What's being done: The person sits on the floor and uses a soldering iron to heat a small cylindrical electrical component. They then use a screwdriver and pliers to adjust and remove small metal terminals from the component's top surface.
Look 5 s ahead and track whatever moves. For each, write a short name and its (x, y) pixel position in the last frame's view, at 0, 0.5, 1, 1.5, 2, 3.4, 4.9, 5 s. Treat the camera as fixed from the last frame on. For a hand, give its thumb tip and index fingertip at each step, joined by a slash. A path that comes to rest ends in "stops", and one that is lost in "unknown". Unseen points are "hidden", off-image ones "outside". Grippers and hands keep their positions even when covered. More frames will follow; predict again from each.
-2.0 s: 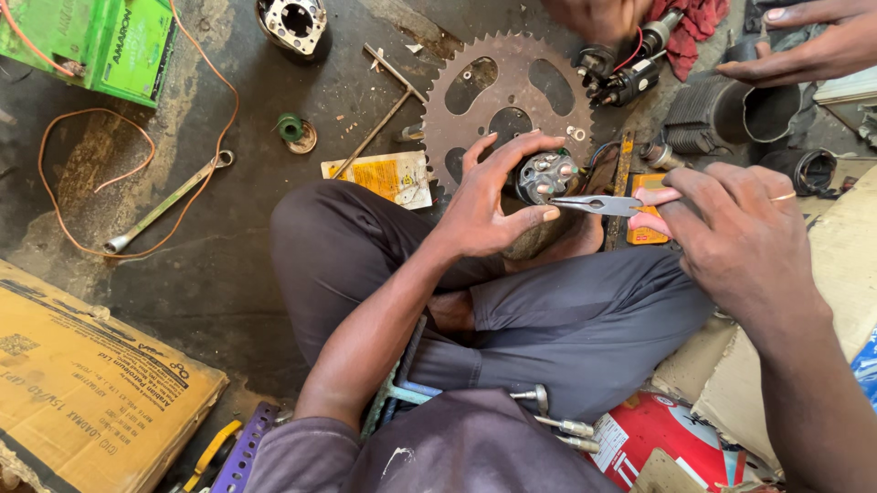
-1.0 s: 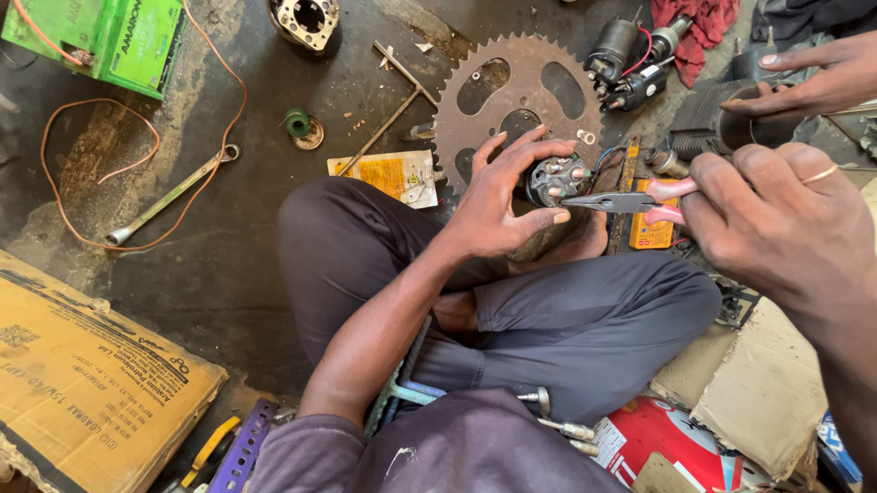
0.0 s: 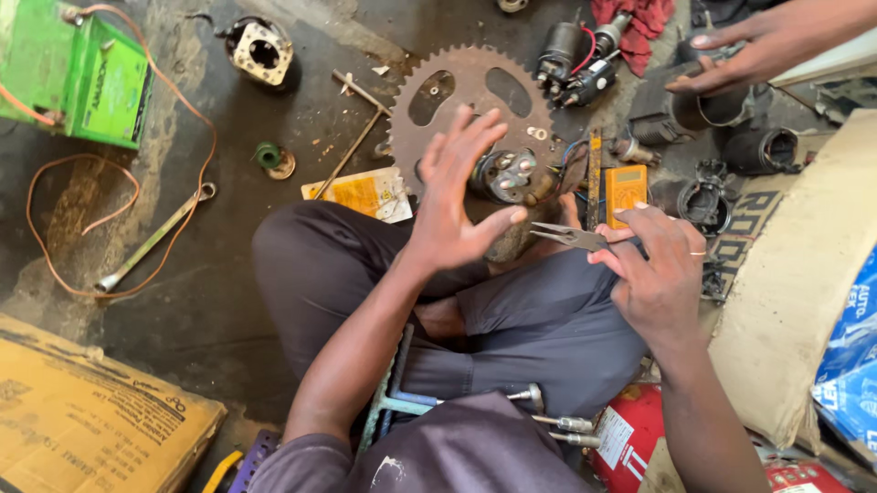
pink-handled needle-nose pliers: (598, 242) (572, 284) (545, 320) (554, 308) (555, 301) (559, 290) (530, 283) (529, 281)
left hand: (526, 216)/(509, 140) (522, 280)/(541, 274) (465, 284)/(461, 274) (543, 208)/(499, 135) (535, 207)/(510, 146) (525, 209)/(509, 138) (525, 222)/(527, 159) (522, 220)/(526, 159)
right hand: (596, 251)/(603, 233) (584, 299)/(577, 288) (566, 342)/(548, 332) (566, 333)/(552, 319) (563, 317)/(552, 310) (564, 311)/(548, 295) (524, 341)/(511, 318) (526, 343)/(513, 320)

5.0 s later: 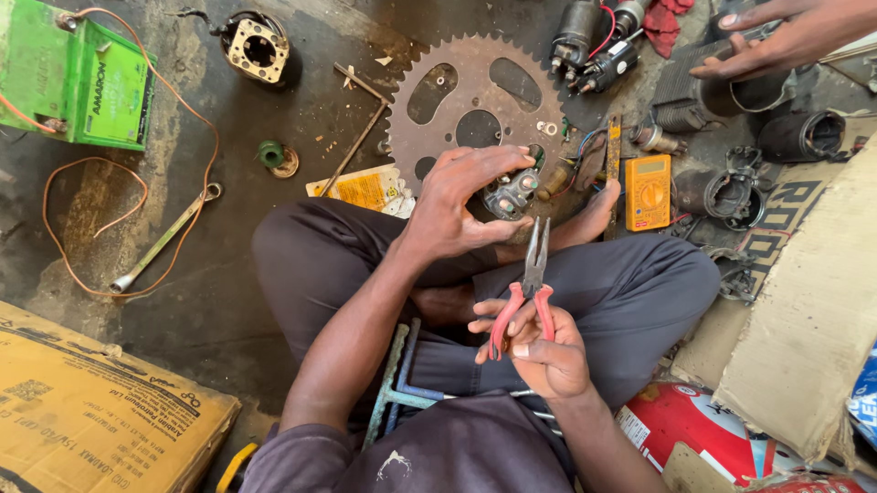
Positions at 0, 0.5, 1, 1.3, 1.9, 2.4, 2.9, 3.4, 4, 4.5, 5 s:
pink-handled needle-nose pliers: (530, 288) (517, 285) (516, 281) (515, 280) (519, 279) (551, 287) (539, 284) (555, 294) (582, 306) (560, 318) (552, 329)
left hand: (521, 226)/(524, 161) (519, 224)/(520, 156) (515, 225)/(519, 154) (517, 224)/(518, 155) (517, 226)/(515, 154) (509, 226)/(513, 160) (528, 221)/(510, 159) (525, 225)/(504, 158) (525, 219)/(504, 140) (553, 309)/(553, 272) (552, 306)/(558, 295)
right hand: (525, 352)/(512, 328) (523, 354)/(511, 335) (516, 350)/(515, 334) (515, 350)/(515, 336) (518, 350)/(526, 335) (545, 360)/(547, 341) (540, 361)/(532, 334) (542, 364)/(526, 330) (571, 378)/(556, 338) (548, 374)/(528, 339) (542, 378)/(529, 333)

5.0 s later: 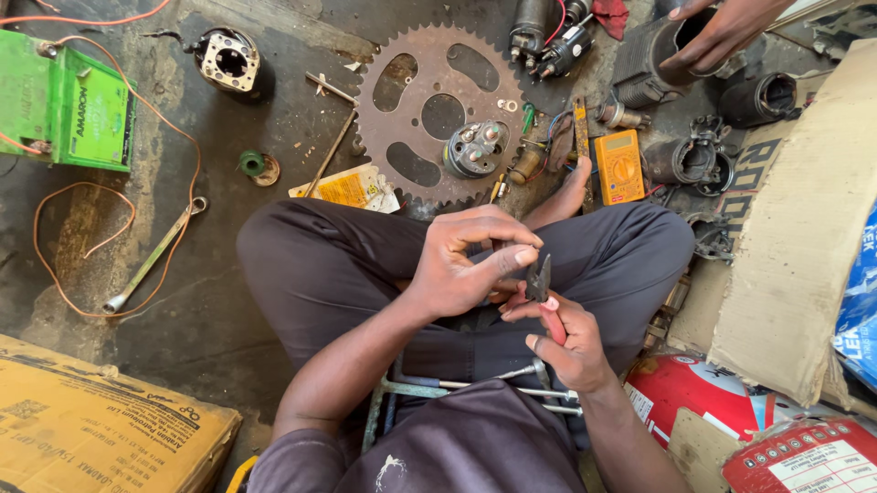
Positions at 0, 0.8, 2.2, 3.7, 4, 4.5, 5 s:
cylindrical starter solenoid with terminals: (476, 149) (476, 149) (495, 109) (484, 132) (486, 130) stops
pink-handled needle-nose pliers: (539, 293) (532, 291) (602, 117) stops
left hand: (527, 254)/(532, 244) (478, 225)/(479, 221) (471, 159)/(545, 22) (471, 185)/(523, 121) (489, 184)/(516, 107) (495, 169)/(520, 73) (499, 172)/(502, 50)
right hand: (535, 342)/(516, 299) (534, 334)/(513, 308) (587, 178)/(574, 136) (577, 174)/(565, 136) stops

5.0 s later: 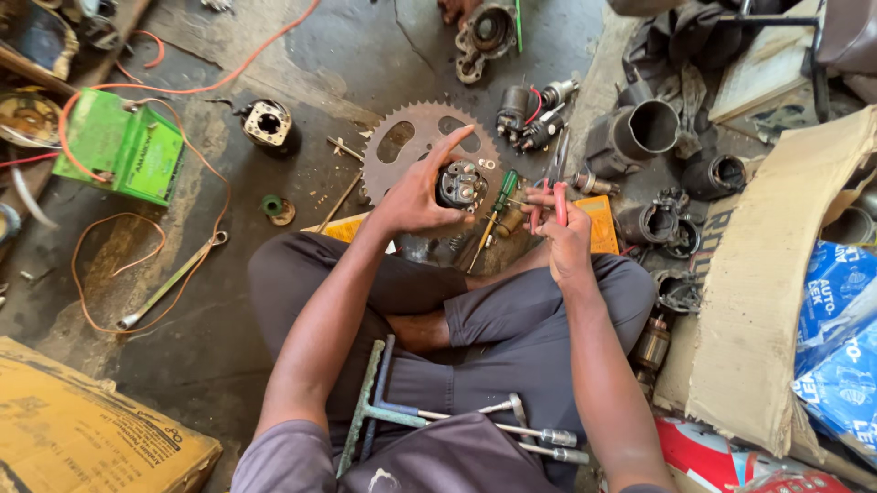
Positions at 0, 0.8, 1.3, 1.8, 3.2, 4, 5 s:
pink-handled needle-nose pliers: (552, 182) (549, 184) (539, 183) (538, 214) (484, 192) (493, 195) (534, 202)
left hand: (467, 218)/(467, 124) (489, 210)/(475, 123) (461, 207)/(465, 159) (451, 214)/(465, 164) (461, 221)/(463, 139) (462, 220)/(453, 134) (461, 215)/(450, 137)
right hand: (541, 229)/(531, 198) (537, 234)/(525, 208) (526, 231)/(517, 206) (528, 246)/(516, 225) (524, 191)/(524, 169) (536, 191)/(546, 178) (550, 225)/(572, 203)

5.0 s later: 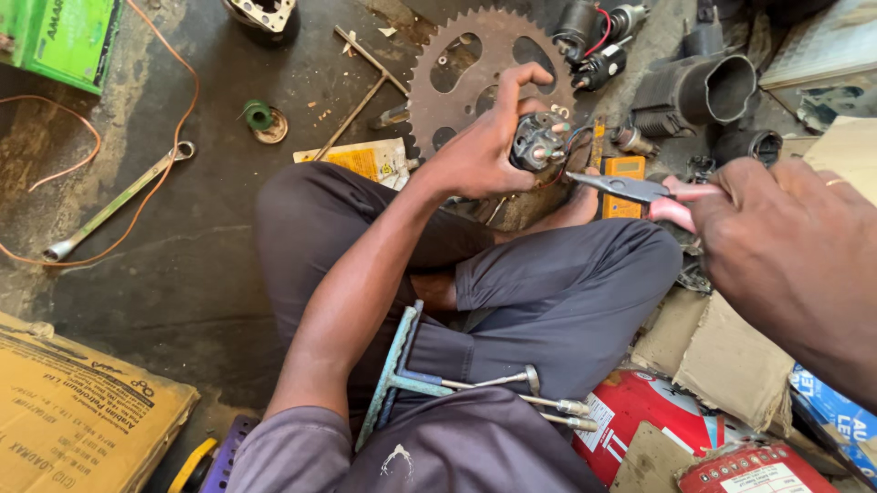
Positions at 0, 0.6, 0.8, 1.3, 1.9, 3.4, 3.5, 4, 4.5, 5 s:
pink-handled needle-nose pliers: (651, 193) (584, 247) (552, 246) (526, 262) (592, 212) (561, 230) (555, 233) stops
right hand: (669, 227)/(700, 204) (597, 309)/(593, 296) (566, 307)/(550, 275) (552, 324)/(518, 295) (604, 245)/(589, 222) (576, 291)/(548, 267) (571, 291)/(547, 273) (578, 290)/(569, 278) (562, 280)/(572, 278) (564, 273)/(573, 277)

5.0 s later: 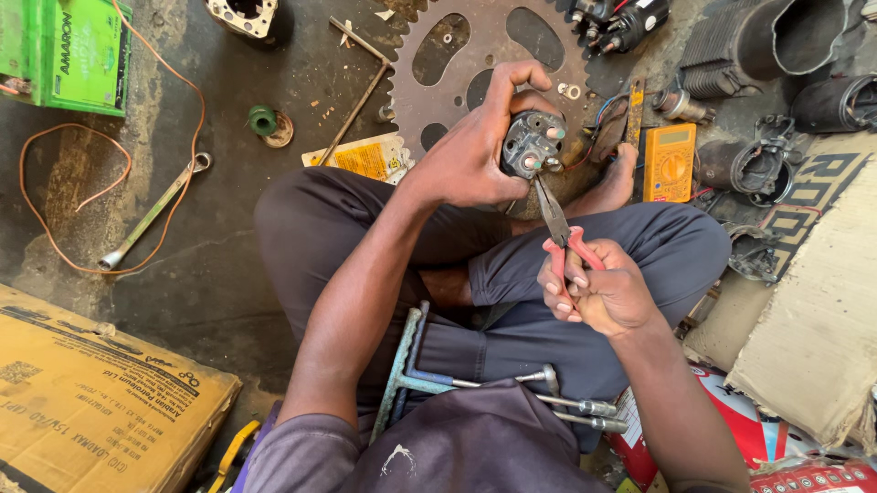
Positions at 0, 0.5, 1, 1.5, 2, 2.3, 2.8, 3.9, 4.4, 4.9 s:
pink-handled needle-nose pliers: (562, 237) (566, 241) (562, 242) (566, 238) (564, 237) (564, 241) (565, 242) (605, 231) (608, 213) (606, 205)
left hand: (524, 185)/(543, 79) (524, 185)/(540, 77) (524, 185)/(538, 78) (525, 184)/(541, 79) (524, 183)/(536, 73) (525, 181)/(536, 76) (527, 185)/(538, 81) (524, 186)/(542, 98) (518, 183)/(535, 89) (523, 183)/(542, 86)
right hand: (573, 280)/(584, 283) (581, 306)/(567, 295) (590, 312)/(573, 301) (589, 302)/(581, 293) (574, 286)/(563, 288) (578, 305)/(562, 293) (590, 312)/(575, 297) (608, 255)/(610, 238) (620, 233)/(652, 206) (661, 226)/(658, 171)

